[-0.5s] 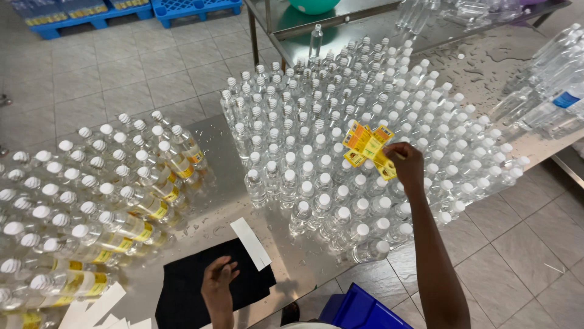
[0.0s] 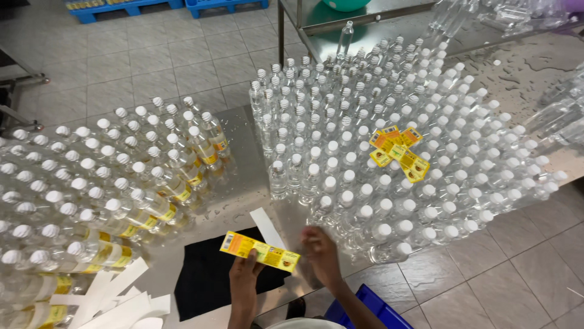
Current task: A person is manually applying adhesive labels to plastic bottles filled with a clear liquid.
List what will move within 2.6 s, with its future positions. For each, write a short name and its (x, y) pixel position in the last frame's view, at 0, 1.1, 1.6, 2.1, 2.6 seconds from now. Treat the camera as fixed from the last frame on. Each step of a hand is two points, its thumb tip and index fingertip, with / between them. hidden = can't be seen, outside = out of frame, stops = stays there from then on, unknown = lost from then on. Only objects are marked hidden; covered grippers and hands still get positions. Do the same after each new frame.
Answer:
yellow adhesive label: (260, 252) (206, 290) (201, 283) (187, 266) (202, 274)
clear plastic bottle with white cap: (320, 216) (239, 264) (227, 270) (196, 269) (196, 269)
left hand: (253, 252)/(256, 249) (199, 284)/(197, 271) (196, 275)/(200, 273) (174, 273)/(179, 260) (177, 269)/(184, 262)
right hand: (301, 241)/(306, 231) (232, 267)/(251, 263) (225, 256)/(224, 247) (175, 277)/(173, 265) (178, 280)/(177, 263)

